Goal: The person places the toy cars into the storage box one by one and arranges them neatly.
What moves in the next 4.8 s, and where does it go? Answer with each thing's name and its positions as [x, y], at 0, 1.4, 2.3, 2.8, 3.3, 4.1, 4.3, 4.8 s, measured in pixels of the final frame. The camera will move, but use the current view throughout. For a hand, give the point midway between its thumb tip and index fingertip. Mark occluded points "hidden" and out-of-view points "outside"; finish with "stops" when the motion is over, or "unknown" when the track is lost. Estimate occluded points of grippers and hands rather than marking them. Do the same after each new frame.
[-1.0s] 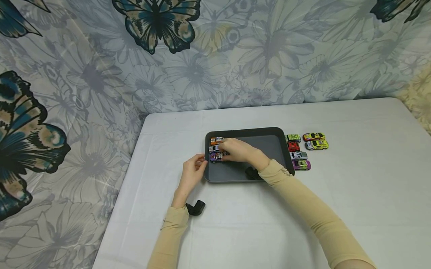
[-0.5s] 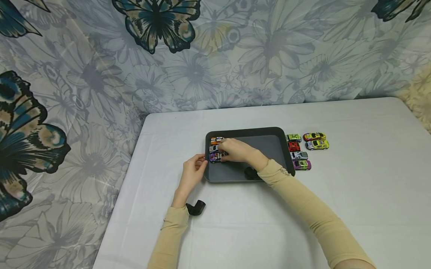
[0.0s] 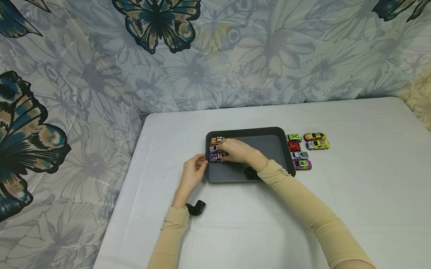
right hand: [227, 159] [274, 138] [316, 142] [327, 143] stops

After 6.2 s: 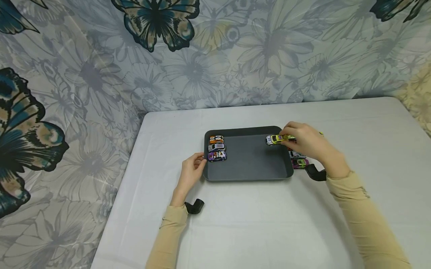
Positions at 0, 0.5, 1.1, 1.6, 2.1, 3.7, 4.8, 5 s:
yellow and silver toy car: [278, 139] [260, 146] [242, 154] [232, 159] [224, 161] [217, 164] stops
right hand: [287, 141] [269, 147] [250, 156] [240, 160] [233, 162] [226, 166] [229, 160] [234, 155]

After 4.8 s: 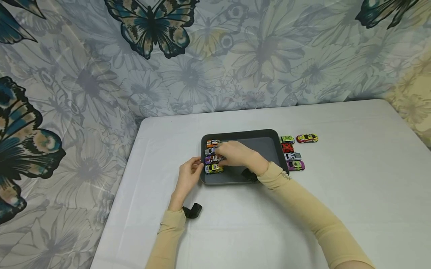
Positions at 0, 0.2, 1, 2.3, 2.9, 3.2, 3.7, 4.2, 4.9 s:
yellow and red toy car: [307, 138] [307, 138] hidden [307, 138] [307, 138] [307, 138] [308, 137] [309, 135] [300, 131]
right hand: [225, 163] [230, 158] [282, 136] [318, 136] [318, 136] [318, 137] [318, 137] [320, 135] [311, 132]

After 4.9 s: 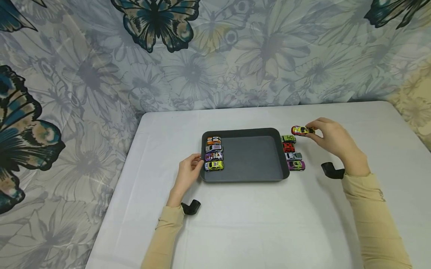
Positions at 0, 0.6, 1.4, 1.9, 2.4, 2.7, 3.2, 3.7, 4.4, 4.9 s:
yellow and red toy car: [303, 131] [288, 136] [263, 153] [249, 161] [238, 165] [232, 167] [224, 169] [217, 172] [214, 174] [214, 175]
right hand: [314, 132] [297, 138] [272, 155] [257, 163] [246, 168] [240, 169] [233, 171] [226, 173] [224, 176] [223, 176]

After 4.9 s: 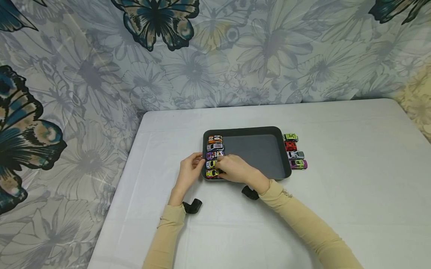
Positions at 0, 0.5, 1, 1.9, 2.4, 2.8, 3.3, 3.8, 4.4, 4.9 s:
right hand: [224, 175] [224, 176] [227, 171] [279, 155] [303, 159] [308, 163] [309, 165] [309, 166] [312, 165] [314, 157]

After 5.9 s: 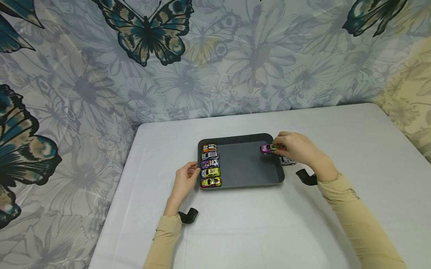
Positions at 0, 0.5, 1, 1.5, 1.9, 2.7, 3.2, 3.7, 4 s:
magenta and green toy car: [269, 149] [259, 148] [250, 146] [240, 147] [235, 147] [229, 146] stops
right hand: [281, 150] [269, 149] [260, 148] [249, 148] [244, 149] [239, 147] stops

